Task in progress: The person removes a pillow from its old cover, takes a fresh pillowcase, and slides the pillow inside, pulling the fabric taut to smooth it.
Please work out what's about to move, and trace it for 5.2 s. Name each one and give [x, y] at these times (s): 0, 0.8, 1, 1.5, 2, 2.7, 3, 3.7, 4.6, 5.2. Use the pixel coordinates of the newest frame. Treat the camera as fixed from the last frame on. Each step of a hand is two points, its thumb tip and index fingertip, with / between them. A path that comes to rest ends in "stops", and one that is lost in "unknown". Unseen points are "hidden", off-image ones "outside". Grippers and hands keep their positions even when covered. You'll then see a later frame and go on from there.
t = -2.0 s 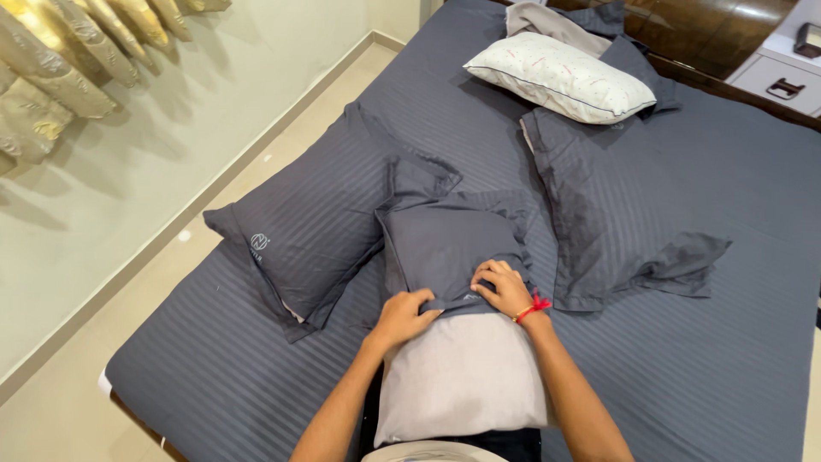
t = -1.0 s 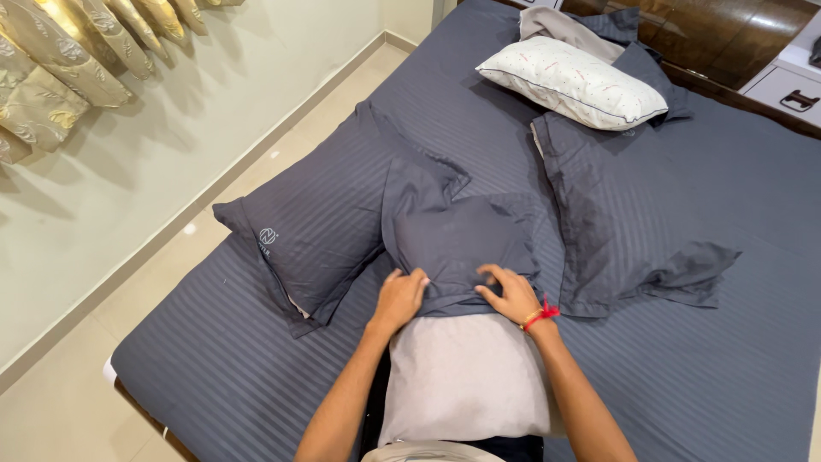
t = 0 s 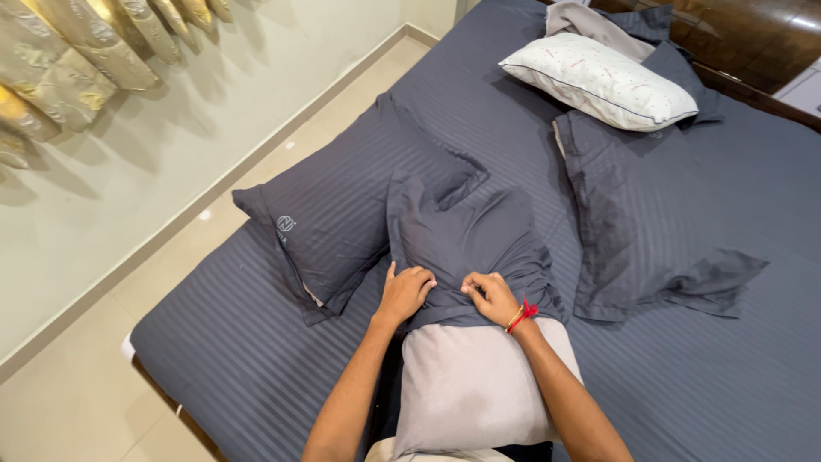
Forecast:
left hand: [432, 282]/[430, 280] [490, 285]/[471, 257] [490, 291]/[468, 258] [488, 294]/[471, 263] [434, 280]/[433, 281] [408, 294]/[409, 289] [408, 287]/[407, 284] [426, 279]/[423, 279] [433, 269]/[418, 257] [439, 262]/[431, 224]
right hand: [463, 290]/[465, 288] [507, 278]/[510, 275] [518, 286]/[519, 285] [544, 297]/[541, 302] [480, 285]/[483, 268] [436, 282]/[439, 270] [434, 289]/[439, 287] [437, 285]/[441, 282] [437, 299]/[445, 296] [510, 288]/[513, 287]

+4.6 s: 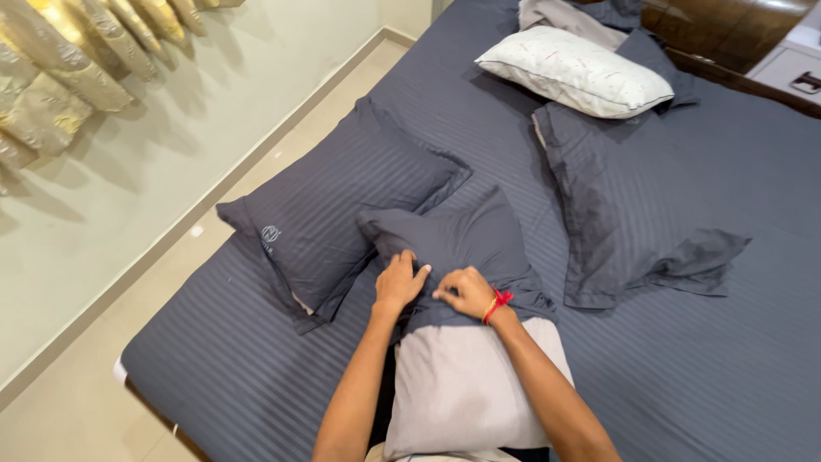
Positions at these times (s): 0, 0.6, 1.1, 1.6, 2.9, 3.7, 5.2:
dark gray striped pillowcase: [453, 259] [464, 251] [469, 259] [476, 258] [482, 222] [482, 238] [493, 253]
pale beige pillow: [466, 349] [471, 333] [478, 340] [481, 337] [476, 291] [439, 302] [481, 328]
left hand: [429, 267]/[413, 257] [434, 260]/[425, 222] [483, 282]/[464, 253] [480, 281]/[460, 252] [435, 261]/[417, 240] [453, 279]/[458, 235] [445, 285]/[429, 275]
right hand: [433, 297]/[441, 294] [506, 283]/[509, 281] [526, 291]/[530, 297] [548, 307]/[541, 315] [525, 284]/[536, 279] [490, 295]/[523, 270] [518, 318]/[522, 305]

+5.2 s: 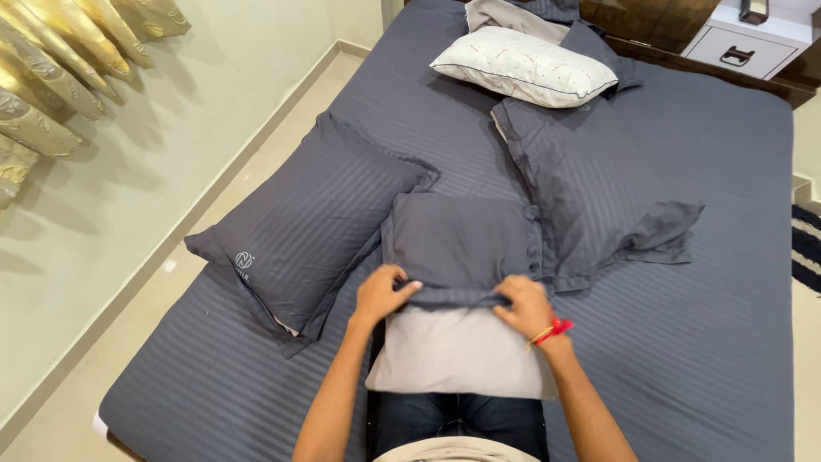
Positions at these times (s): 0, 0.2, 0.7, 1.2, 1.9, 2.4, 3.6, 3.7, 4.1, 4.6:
dark gray striped pillowcase: [462, 248] [458, 244] [461, 252] [460, 245] [449, 231] [446, 239] [449, 237] [447, 241] [447, 250] [445, 251]
pale beige pillow: [459, 323] [460, 318] [459, 327] [460, 317] [449, 312] [445, 328] [447, 304] [445, 312] [440, 335] [434, 340]
left hand: [419, 287]/[402, 278] [411, 279]/[389, 265] [404, 280]/[381, 258] [420, 272]/[412, 254] [383, 299]/[378, 291] [410, 318]/[402, 283] [474, 287]/[463, 266] [473, 286]/[461, 267] [456, 327]/[453, 297] [375, 333]/[374, 321]
right hand: [494, 307]/[496, 294] [516, 286]/[525, 270] [552, 332]/[544, 313] [507, 302]/[530, 273] [461, 288]/[462, 268] [444, 301]/[449, 292] [522, 321]/[523, 300] [522, 327]/[526, 306] [499, 338]/[511, 309] [473, 334]/[460, 304]

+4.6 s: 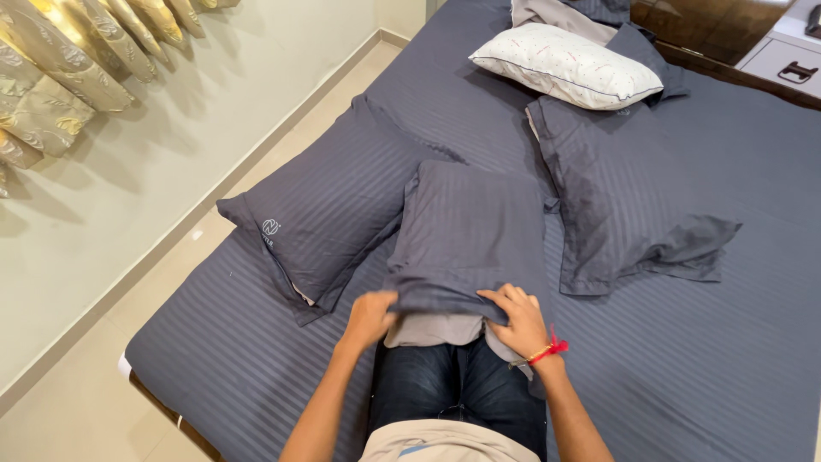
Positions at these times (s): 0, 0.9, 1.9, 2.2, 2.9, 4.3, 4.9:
dark gray striped pillowcase: [470, 240] [478, 233] [492, 237] [474, 233] [471, 248] [469, 277] [461, 286]
pale beige pillow: [449, 326] [454, 312] [476, 316] [473, 319] [471, 336] [487, 372] hidden
left hand: [391, 313]/[391, 302] [461, 225]/[457, 199] [434, 247]/[434, 253] [447, 261]/[436, 265] [459, 316]/[447, 310] [416, 275]/[410, 253] [426, 266]/[423, 268]
right hand: [489, 324]/[480, 293] [527, 278]/[519, 268] [520, 273]/[531, 253] [513, 270]/[529, 248] [508, 325]/[512, 311] [505, 290]/[511, 266] [489, 280]/[489, 284]

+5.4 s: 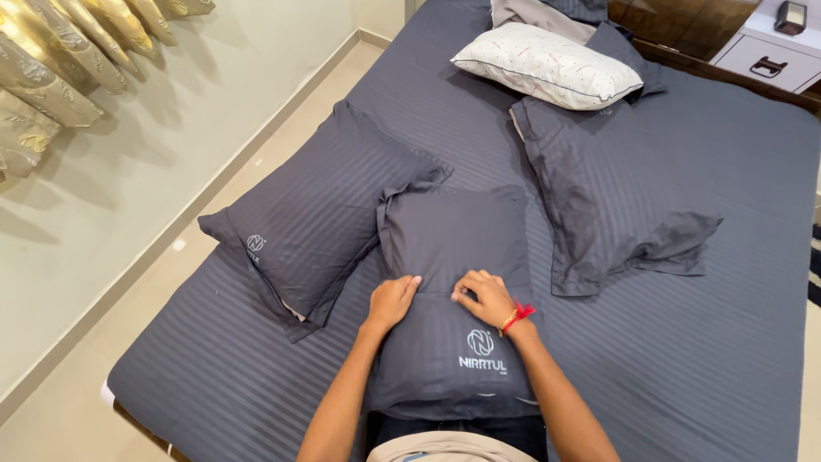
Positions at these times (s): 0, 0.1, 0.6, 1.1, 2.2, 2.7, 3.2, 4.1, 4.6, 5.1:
dark gray striped pillowcase: [457, 299] [453, 299] [451, 303] [449, 304] [464, 264] [462, 247] stops
pale beige pillow: hidden hidden hidden hidden hidden [467, 329] [505, 328] hidden hidden hidden
left hand: [419, 278]/[412, 290] [422, 283]/[414, 293] [410, 283]/[392, 306] [394, 278]/[382, 286] [416, 247]/[400, 214] [413, 332]/[395, 272] [462, 335]/[476, 280] [509, 331]/[527, 296] [470, 315]/[477, 299] [372, 335]/[373, 321]
right hand: [453, 301]/[458, 294] [453, 291]/[457, 293] [462, 290]/[466, 299] [474, 299]/[476, 295] [527, 280]/[536, 255] [516, 335]/[536, 296] [531, 319]/[534, 317] [536, 343]/[536, 333] [522, 340]/[529, 319] [501, 363]/[510, 350]

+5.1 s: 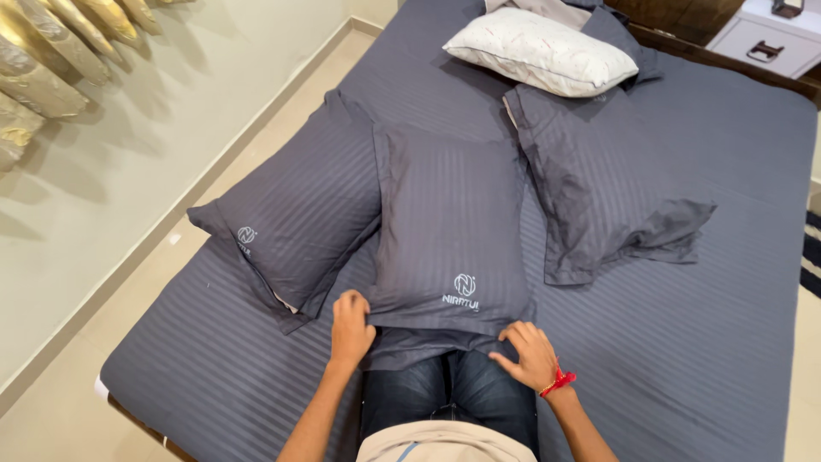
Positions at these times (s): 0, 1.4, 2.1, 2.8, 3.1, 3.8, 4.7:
dark gray striped pillowcase: [452, 240] [453, 249] [460, 230] [454, 225] [452, 223] [453, 227] [429, 240]
left hand: [364, 325]/[364, 312] [336, 370]/[364, 343] [350, 275]/[364, 281] [365, 262]/[361, 268] [436, 293]/[427, 269] [435, 271]/[421, 279] [375, 282]/[338, 283]
right hand: [493, 351]/[502, 338] [547, 369]/[550, 351] [559, 277]/[559, 277] [548, 267]/[550, 270] [547, 271]/[551, 267] [495, 289]/[501, 294] [467, 281]/[488, 279]

